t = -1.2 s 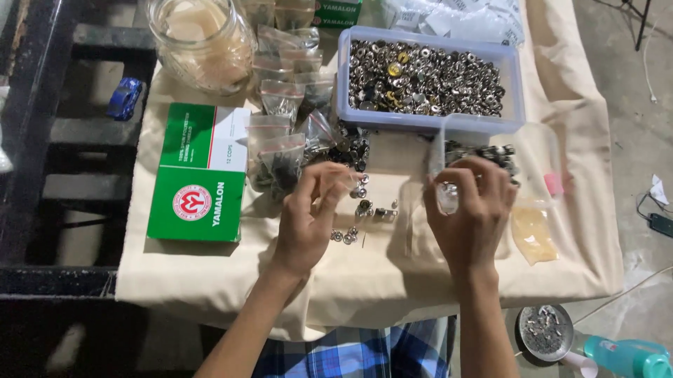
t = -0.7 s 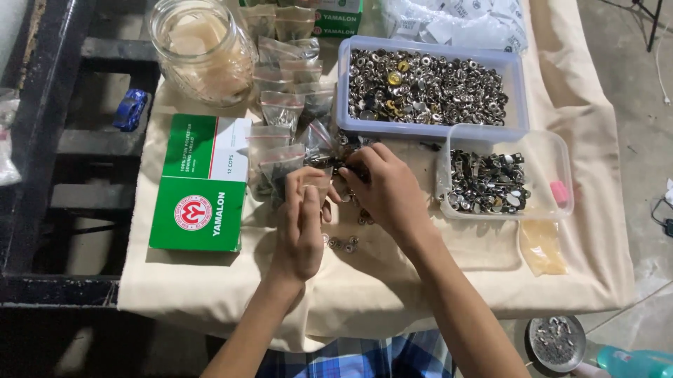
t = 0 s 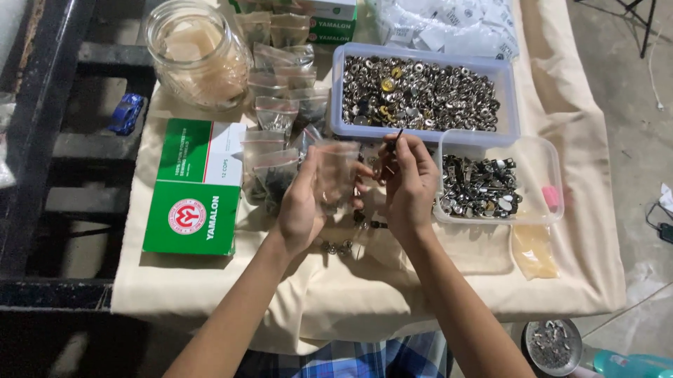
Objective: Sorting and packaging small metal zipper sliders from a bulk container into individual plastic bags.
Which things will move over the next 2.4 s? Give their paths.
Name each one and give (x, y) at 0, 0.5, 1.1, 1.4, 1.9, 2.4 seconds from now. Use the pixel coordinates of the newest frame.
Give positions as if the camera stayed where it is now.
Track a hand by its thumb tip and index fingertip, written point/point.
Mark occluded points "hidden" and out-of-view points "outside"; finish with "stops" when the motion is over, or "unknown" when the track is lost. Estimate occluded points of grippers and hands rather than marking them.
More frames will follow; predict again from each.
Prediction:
small clear plastic zip bag: (334, 176) (334, 194) (333, 204) (329, 198) (337, 213) (341, 212)
left hand: (308, 146)/(354, 147) (343, 198)/(343, 177) (344, 212)/(339, 179) (319, 202)/(336, 182) (358, 224)/(347, 187) (346, 232)/(346, 182)
right hand: (404, 141)/(388, 138) (350, 198)/(352, 174) (364, 179)/(357, 169) (358, 184)/(359, 172) (373, 172)/(370, 166) (357, 203)/(356, 200)

